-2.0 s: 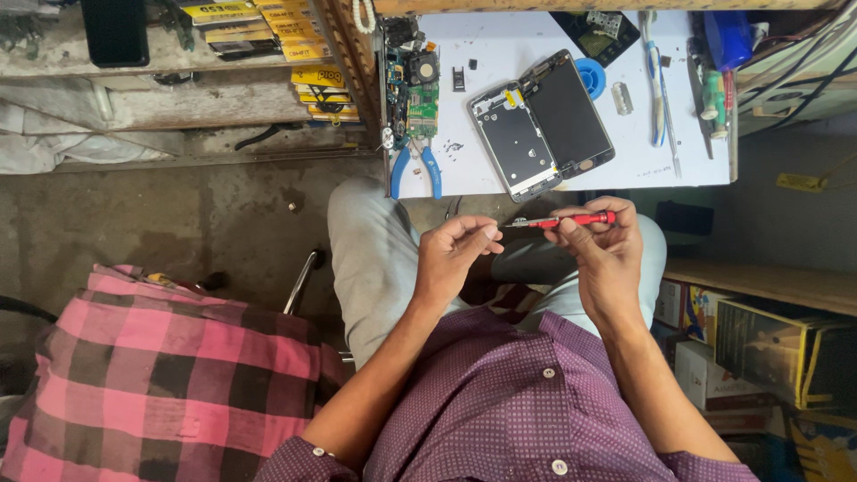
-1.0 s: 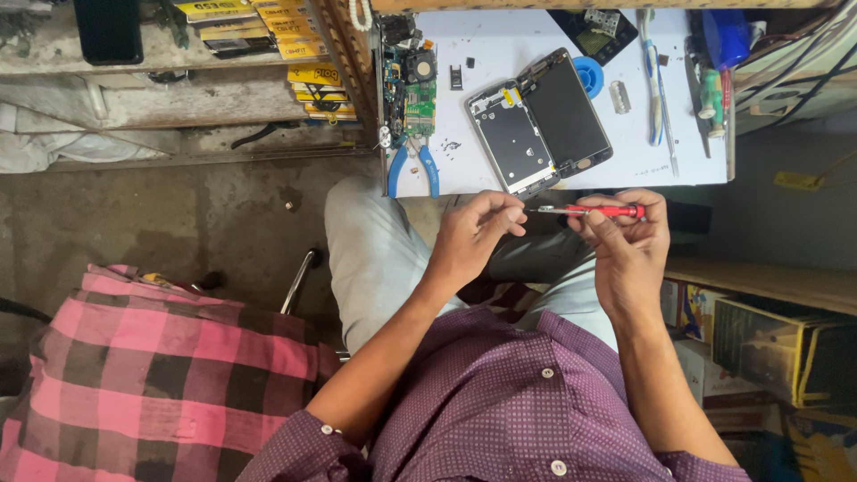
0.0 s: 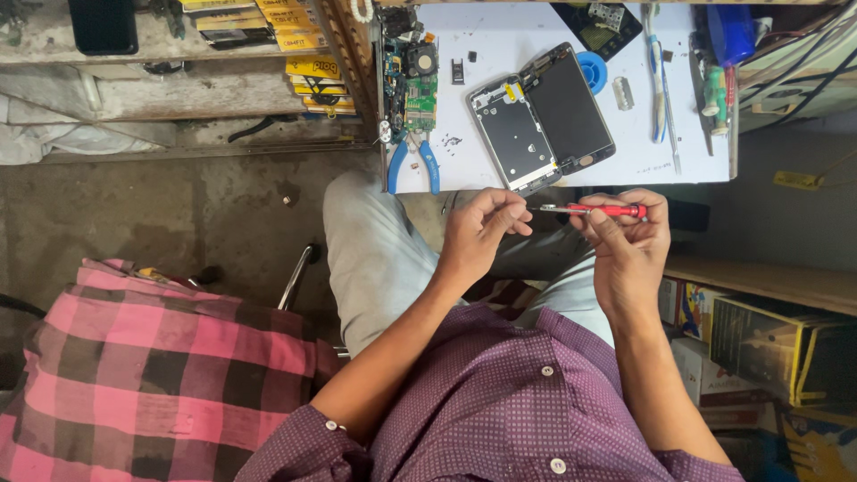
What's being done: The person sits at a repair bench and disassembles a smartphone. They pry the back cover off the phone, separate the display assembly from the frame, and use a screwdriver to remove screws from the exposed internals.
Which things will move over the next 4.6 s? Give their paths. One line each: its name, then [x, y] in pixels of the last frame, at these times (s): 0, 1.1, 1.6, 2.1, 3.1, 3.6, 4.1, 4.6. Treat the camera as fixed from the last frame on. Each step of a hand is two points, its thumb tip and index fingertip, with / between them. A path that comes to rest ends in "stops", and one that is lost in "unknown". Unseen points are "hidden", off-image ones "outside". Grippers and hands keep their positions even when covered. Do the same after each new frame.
red precision screwdriver: [601, 210] [593, 212] [599, 211] [598, 213] [588, 231] [582, 235] [587, 237] [604, 236]
thin metal tweezers: hidden [567, 205] [575, 202] [574, 205] [561, 213] [567, 220] [566, 232] [577, 221]
small silver metal bracket: [548, 206] [543, 207] [553, 204] [550, 207] [545, 215] [549, 223] [546, 233] [567, 228]
left hand: [517, 206]/[522, 205] [519, 207]/[518, 211] [522, 217]/[522, 201] [519, 215]/[526, 212] [518, 223]/[519, 225] [521, 228]/[524, 231] [522, 234]/[526, 235] [535, 225]/[537, 223]
right hand: [598, 212]/[624, 199] [594, 212]/[616, 199] [605, 210]/[628, 197] [603, 210]/[626, 194] [588, 224]/[612, 193] [555, 235]/[561, 206] [557, 238]/[565, 216] [576, 233]/[584, 218]

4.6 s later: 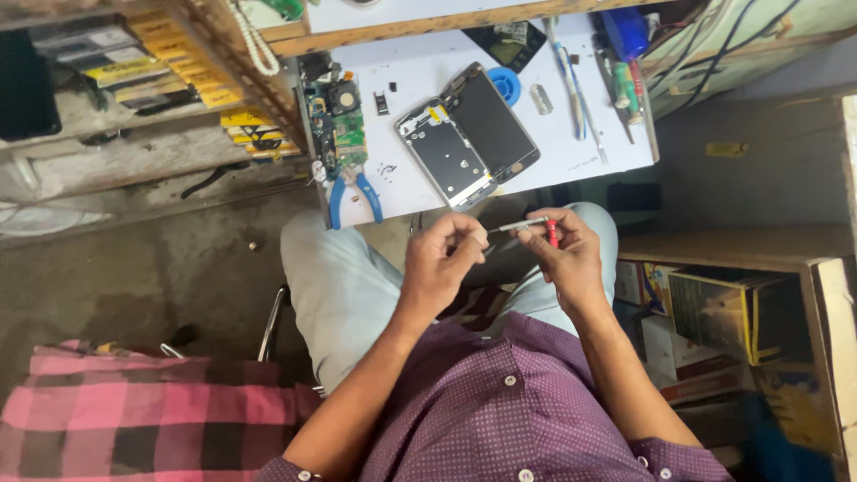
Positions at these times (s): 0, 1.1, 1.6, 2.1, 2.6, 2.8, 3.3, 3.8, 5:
red precision screwdriver: [552, 233] [579, 258] [567, 172] [610, 173] [588, 172] [585, 168] [572, 237] [551, 248] [560, 195]
thin metal tweezers: [516, 225] [607, 108] stops
small silver metal bracket: [518, 230] [550, 249] [539, 166] [539, 162] [539, 162] [539, 162] [518, 238] [496, 251] [506, 196]
left hand: [480, 235]/[482, 233] [594, 75]/[583, 77] [451, 248]/[447, 246] [453, 263]/[450, 260] [461, 266]/[458, 266] [463, 267]/[460, 265] [477, 256]/[474, 249] [484, 262]/[479, 256] [472, 223]/[455, 183]
right hand: [525, 235]/[531, 218] [554, 254]/[561, 240] [542, 181]/[550, 163] [632, 131]/[626, 132] [614, 157]/[607, 156] [609, 153]/[601, 152] [585, 229]/[591, 219] [562, 244]/[567, 234] [566, 199]/[586, 181]

